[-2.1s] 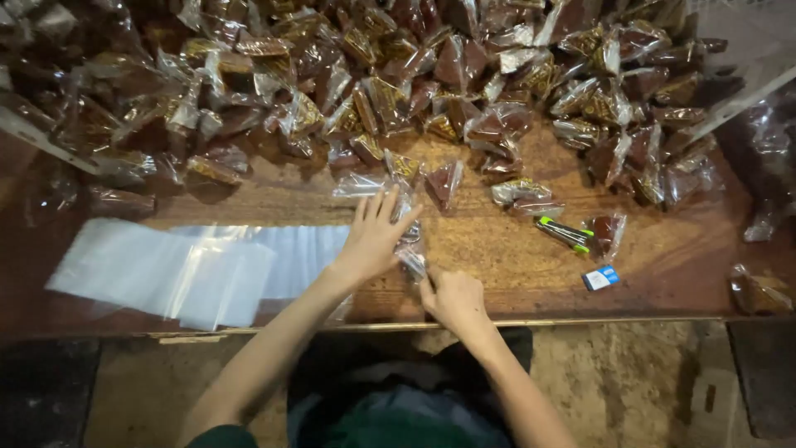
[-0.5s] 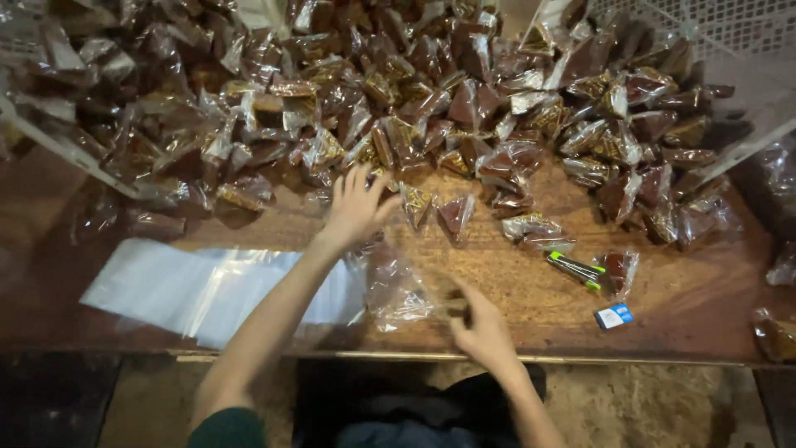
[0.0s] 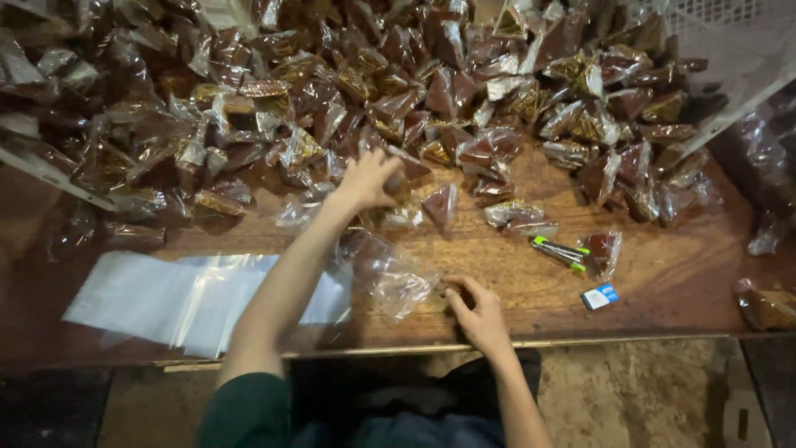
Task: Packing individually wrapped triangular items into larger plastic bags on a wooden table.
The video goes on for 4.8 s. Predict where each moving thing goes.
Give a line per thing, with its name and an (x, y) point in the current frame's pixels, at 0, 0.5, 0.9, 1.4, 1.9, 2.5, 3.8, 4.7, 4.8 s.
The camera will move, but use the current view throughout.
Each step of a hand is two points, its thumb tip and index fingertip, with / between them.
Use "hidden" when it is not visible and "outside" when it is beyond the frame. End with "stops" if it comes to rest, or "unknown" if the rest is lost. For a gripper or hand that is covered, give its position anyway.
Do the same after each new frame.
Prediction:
clear plastic bag of triangular packets: (377, 264) (377, 264) (377, 264) (377, 264) (377, 264) (377, 264) (273, 238) (311, 250) (309, 255)
wrapped brown triangle with gold label: (388, 174) (484, 293) (495, 247) (481, 266) (479, 239) (458, 257) (417, 275) (402, 336) (376, 324)
wrapped brown triangle: hidden hidden (426, 297) (433, 300) (412, 253) (437, 243) (405, 274) (394, 332) hidden
left hand: (396, 207)/(400, 168) (477, 298)/(484, 245) (487, 437)/(495, 401) (433, 335)/(445, 290) (429, 264)/(400, 270) (445, 237)/(439, 235) (398, 301)/(388, 267) (379, 316)/(385, 293) (368, 312)/(376, 292)
right hand: (447, 294)/(440, 280) (463, 288)/(472, 275) (477, 233)/(491, 230) (465, 260)/(490, 243) (474, 250)/(494, 224) (464, 256)/(462, 238) (434, 294)/(431, 239) (391, 336)/(373, 314) (373, 336)/(359, 315)

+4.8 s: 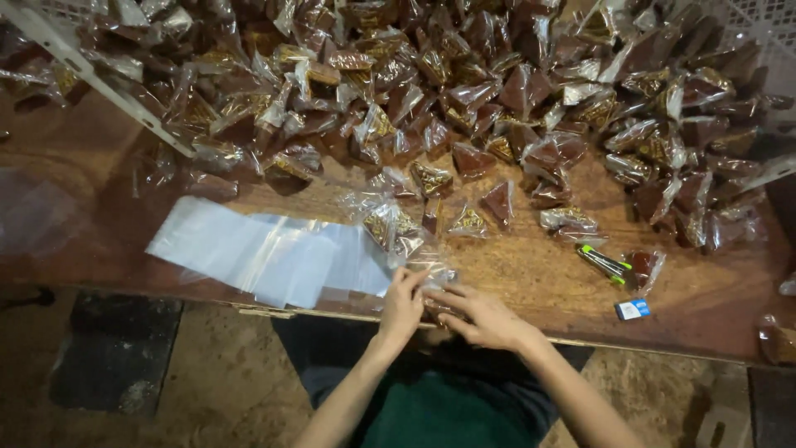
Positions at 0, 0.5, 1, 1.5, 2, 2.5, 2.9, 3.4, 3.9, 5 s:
clear plastic bag of triangular packets: (403, 243) (394, 237) (399, 238) (401, 234) (391, 230) (403, 231) (403, 231) (403, 231) (403, 231) (392, 225)
wrapped brown triangle with gold label: (440, 306) (420, 262) (428, 262) hidden hidden hidden hidden hidden hidden hidden
wrapped brown triangle with gold label: (291, 167) (291, 167) (291, 167) (291, 167) (291, 167) (341, 175) (515, 282) (494, 256) (498, 258) hidden
wrapped brown triangle with gold label: (432, 215) (432, 215) (432, 215) (432, 215) (432, 215) (432, 215) (433, 210) (466, 251) (471, 262) hidden
left hand: (420, 290)/(429, 273) (428, 293)/(420, 306) (437, 297)/(429, 308) (443, 305)/(437, 310) (390, 265)/(394, 259) (370, 190)/(343, 175) (446, 221)/(440, 193) (470, 252)/(459, 218) (479, 281)/(472, 261) (437, 291)/(430, 239)
right hand: (438, 316)/(425, 295) (430, 266)/(434, 254) (439, 266)/(434, 262) (410, 264)/(416, 256) (436, 297)/(437, 295) (473, 287)/(476, 277) (503, 297)/(507, 256) (480, 265)/(489, 251) (480, 262)/(506, 225) (431, 254)/(427, 252)

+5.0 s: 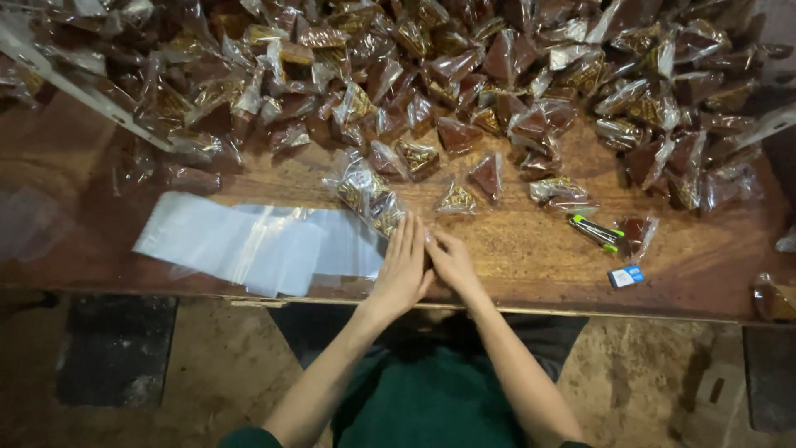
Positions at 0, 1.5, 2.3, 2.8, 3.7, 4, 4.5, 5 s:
clear plastic bag of triangular packets: (379, 209) (385, 203) (380, 205) (374, 222) (369, 225) (374, 220) (368, 204) (362, 195)
left hand: (431, 273)/(421, 221) (427, 238)/(429, 219) (388, 241)/(398, 222) (361, 283)/(363, 263) (355, 297)/(354, 286) (375, 294)/(373, 298) (395, 284)/(391, 287) (409, 248)/(400, 250)
right hand: (424, 236)/(420, 235) (430, 261)/(441, 271) (406, 279)/(424, 278) (377, 277)/(368, 226) (384, 280)/(370, 225) (376, 267)/(372, 220) (375, 235)/(378, 194) (406, 250)/(399, 214)

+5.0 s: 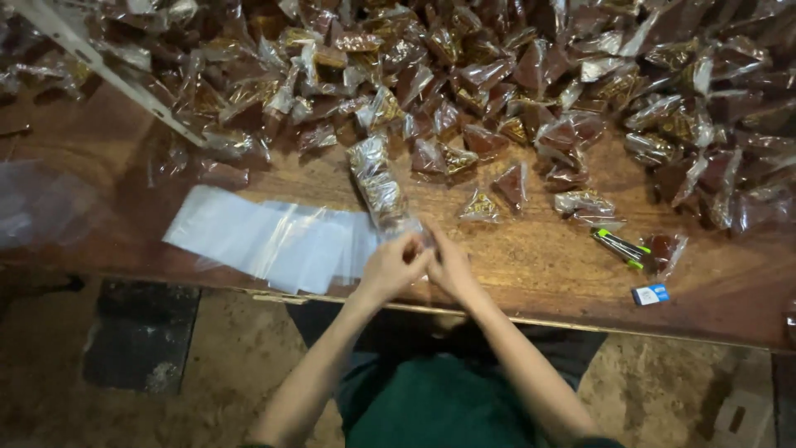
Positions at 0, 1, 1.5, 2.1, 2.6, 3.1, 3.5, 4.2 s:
wrapped brown triangle with gold label: (458, 159) (525, 270) (501, 227) (474, 227) (477, 253) (429, 291) (425, 249) hidden
wrapped brown triangle: (510, 185) (501, 195) (481, 211) (468, 233) (471, 255) hidden hidden hidden
left hand: (431, 254)/(421, 255) (491, 207)/(499, 183) (479, 213)/(478, 203) (414, 288)/(400, 241) (425, 268)/(425, 249) (420, 276)/(419, 271) (427, 287)/(420, 298) (420, 292)/(412, 303)
right hand: (426, 255)/(422, 219) (509, 275)/(524, 259) (494, 236)/(520, 210) (473, 240)/(489, 220) (466, 261)/(461, 240) (420, 289)/(420, 256) (424, 260)/(425, 246) (420, 254)/(411, 256)

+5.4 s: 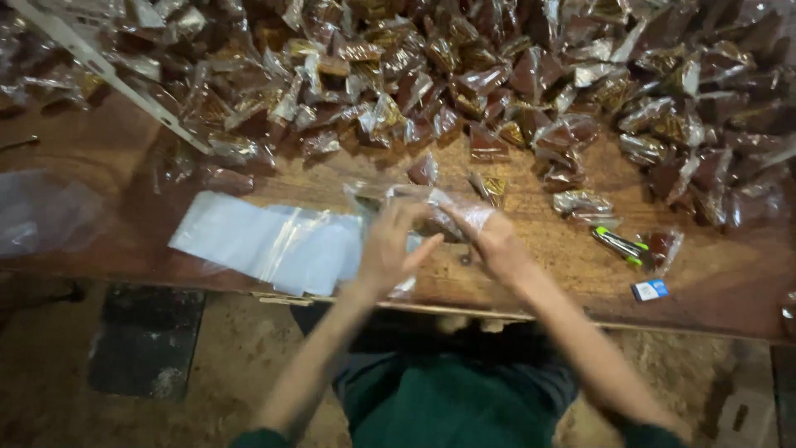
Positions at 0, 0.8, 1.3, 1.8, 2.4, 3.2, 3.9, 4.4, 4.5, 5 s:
clear plastic bag of triangular packets: (417, 212) (476, 251) (474, 252) (475, 228) (467, 233) (469, 237) (483, 222) (499, 220) (499, 214) (484, 204)
green and black stapler: (619, 245) (619, 245) (619, 245) (619, 245) (619, 245) (619, 245) (619, 245) (586, 231) (595, 224) (578, 209)
left hand: (440, 238)/(429, 218) (498, 255)/(499, 234) (492, 235)/(491, 208) (471, 284)/(464, 290) (460, 289)/(464, 296) (457, 275)/(457, 289) (476, 258)/(477, 253) (521, 237)/(514, 234) (527, 235)/(522, 234) (527, 228)/(525, 228)
right hand: (466, 230)/(446, 210) (525, 246)/(511, 208) (486, 205)/(527, 204) (474, 271)/(485, 243) (463, 302)/(464, 285) (473, 283)/(475, 263) (544, 247)/(547, 227) (575, 232)/(581, 231) (580, 216)/(578, 212) (561, 188)/(572, 196)

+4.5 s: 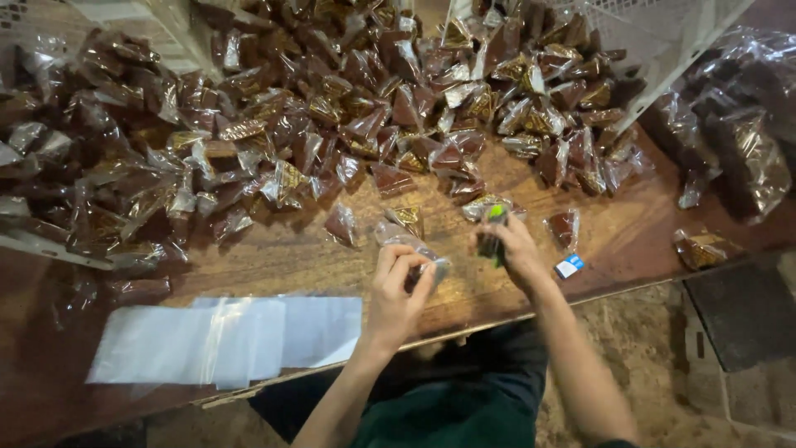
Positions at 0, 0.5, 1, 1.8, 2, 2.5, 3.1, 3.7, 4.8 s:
clear plastic bag of triangular packets: (408, 249) (388, 246) (386, 246) (382, 248) (377, 255) (361, 250) (616, 206) hidden hidden
green and black stapler: (494, 233) (456, 232) (460, 234) (452, 245) (471, 235) (424, 285) (415, 283) stops
wrapped brown triangle with gold label: (405, 220) (405, 220) (405, 220) (405, 220) (405, 220) (405, 220) (405, 220) (405, 220) (390, 228)
wrapped brown triangle with gold label: (486, 208) (486, 208) (486, 208) (486, 208) (486, 208) (486, 208) (486, 208) (478, 206) (421, 288)
empty clear plastic bag: hidden hidden hidden hidden (288, 336) (288, 336) (288, 336) (307, 323) (309, 317)
left hand: (431, 265)/(427, 265) (429, 259)/(426, 259) (437, 248)/(433, 249) (439, 258)/(433, 256) (370, 242)/(363, 241) (391, 272)/(334, 234) (355, 308)/(347, 284) (314, 311)/(316, 313) (408, 235)/(380, 207)
right hand: (481, 229)/(480, 224) (447, 214)/(458, 218) (465, 203)/(456, 225) (476, 196)/(461, 225) (461, 217)/(463, 221) (410, 290)/(429, 236) (637, 220)/(645, 217) (461, 219)/(470, 190) (413, 313)/(407, 279)

